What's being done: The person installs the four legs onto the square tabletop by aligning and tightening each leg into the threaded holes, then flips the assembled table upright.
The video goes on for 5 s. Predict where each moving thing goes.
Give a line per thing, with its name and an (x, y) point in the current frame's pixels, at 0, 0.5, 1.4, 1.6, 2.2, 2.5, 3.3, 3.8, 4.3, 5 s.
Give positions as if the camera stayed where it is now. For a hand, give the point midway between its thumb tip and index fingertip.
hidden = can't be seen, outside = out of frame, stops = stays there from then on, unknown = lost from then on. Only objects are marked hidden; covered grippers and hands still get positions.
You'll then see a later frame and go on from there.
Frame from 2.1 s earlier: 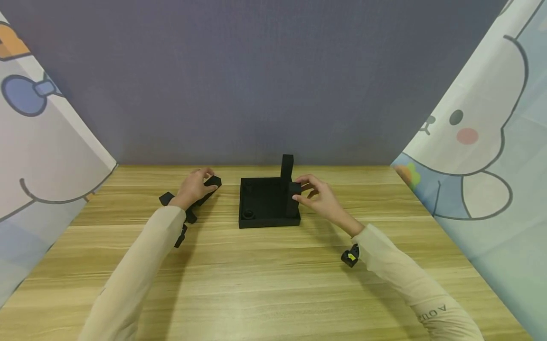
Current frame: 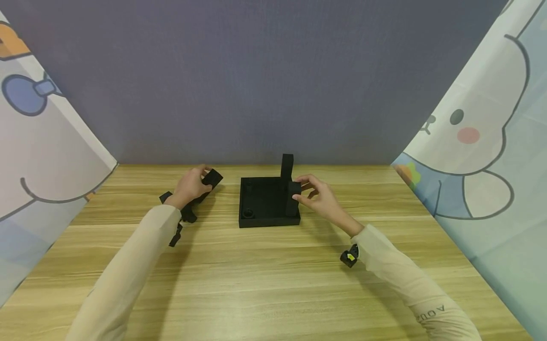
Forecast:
black square table leg: (207, 186) (208, 183) (215, 179) (217, 177) (231, 168) (237, 165) (247, 166) (247, 167) stops
left hand: (207, 178) (205, 176) (211, 169) (213, 167) (226, 158) (230, 155) (240, 155) (241, 157) (243, 160) (245, 160)

